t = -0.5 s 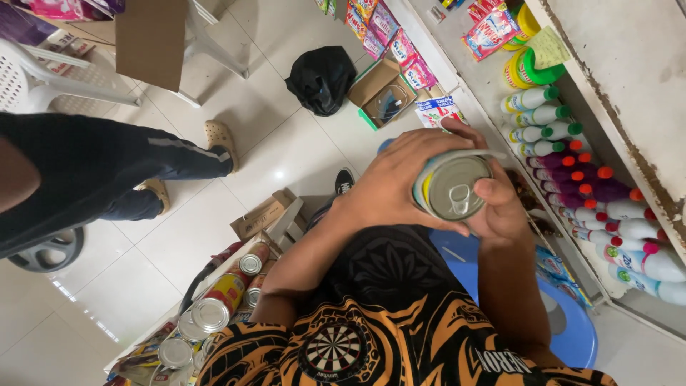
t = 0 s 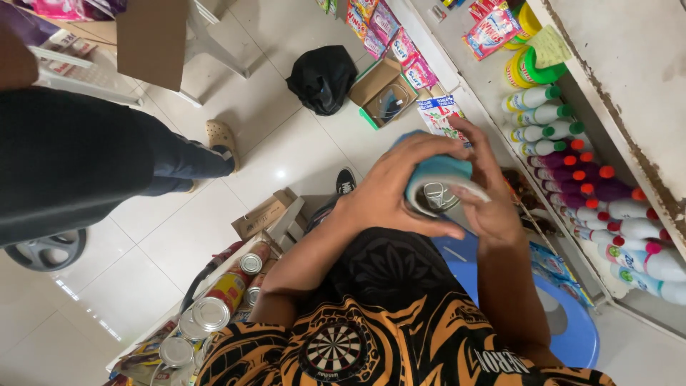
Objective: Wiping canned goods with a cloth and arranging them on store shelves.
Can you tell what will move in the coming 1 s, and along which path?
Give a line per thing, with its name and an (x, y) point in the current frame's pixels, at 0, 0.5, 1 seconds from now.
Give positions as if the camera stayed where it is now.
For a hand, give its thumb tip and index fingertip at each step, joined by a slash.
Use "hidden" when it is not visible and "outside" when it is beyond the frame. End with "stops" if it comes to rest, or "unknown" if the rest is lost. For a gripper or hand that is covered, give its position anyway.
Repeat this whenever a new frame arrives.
right hand: (452, 190)/(458, 118) (457, 177)/(443, 120) (467, 177)/(442, 120)

